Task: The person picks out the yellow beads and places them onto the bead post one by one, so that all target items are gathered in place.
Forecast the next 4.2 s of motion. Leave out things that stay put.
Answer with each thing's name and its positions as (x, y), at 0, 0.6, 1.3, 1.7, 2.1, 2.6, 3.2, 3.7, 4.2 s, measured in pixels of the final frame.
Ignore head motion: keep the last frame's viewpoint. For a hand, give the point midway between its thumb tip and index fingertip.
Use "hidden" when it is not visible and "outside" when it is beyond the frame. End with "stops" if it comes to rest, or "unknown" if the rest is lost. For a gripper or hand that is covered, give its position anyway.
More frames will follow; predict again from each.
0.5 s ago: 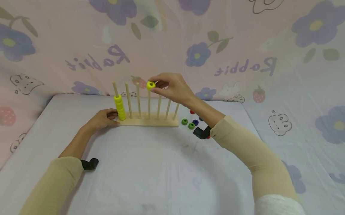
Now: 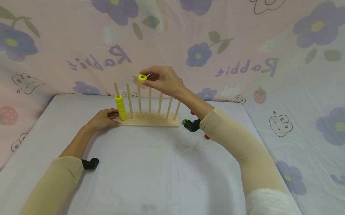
yellow bead: (142, 78) (130, 75) (117, 76) (114, 80) (115, 84) (118, 94) stops
right hand: (142, 78) (129, 75) (116, 76) (114, 80) (115, 83) (117, 79) (136, 68) (163, 72) (177, 78)

